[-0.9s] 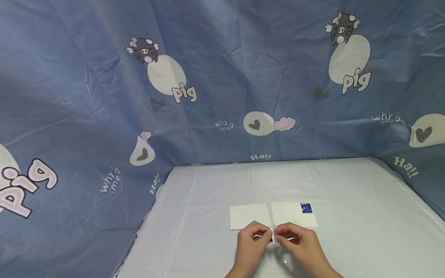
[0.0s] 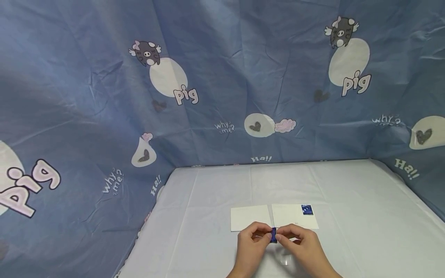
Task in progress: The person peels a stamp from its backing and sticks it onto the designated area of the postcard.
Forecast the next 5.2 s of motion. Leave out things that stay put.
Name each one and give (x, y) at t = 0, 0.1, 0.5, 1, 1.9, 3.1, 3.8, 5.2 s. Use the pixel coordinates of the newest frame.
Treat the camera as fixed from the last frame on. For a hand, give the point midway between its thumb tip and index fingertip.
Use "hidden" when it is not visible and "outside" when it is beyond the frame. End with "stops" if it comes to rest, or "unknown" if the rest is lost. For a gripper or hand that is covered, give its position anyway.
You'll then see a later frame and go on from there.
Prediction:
blue postage stamp: (274, 235) (274, 235) (273, 235) (273, 234) (264, 228) (272, 235) (273, 233) (261, 214)
clear stamp backing film: hidden hidden hidden (274, 236) (271, 242) (271, 263) stops
left hand: (267, 232) (267, 232) (269, 231) (269, 232) (259, 226) (266, 233) (267, 232) (253, 213)
right hand: (272, 234) (271, 235) (270, 236) (269, 237) (269, 240) (272, 233) (270, 232) (259, 214)

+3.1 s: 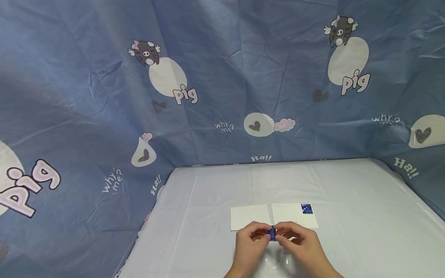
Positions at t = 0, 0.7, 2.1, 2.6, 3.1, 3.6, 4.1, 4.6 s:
blue postage stamp: (272, 234) (272, 232) (260, 213) (260, 206) (261, 204) (261, 205) (262, 208) (262, 209)
left hand: (266, 232) (267, 231) (253, 213) (238, 206) (230, 210) (233, 216) stops
right hand: (272, 232) (270, 231) (258, 213) (258, 206) (259, 203) (259, 203) (260, 206) (260, 208)

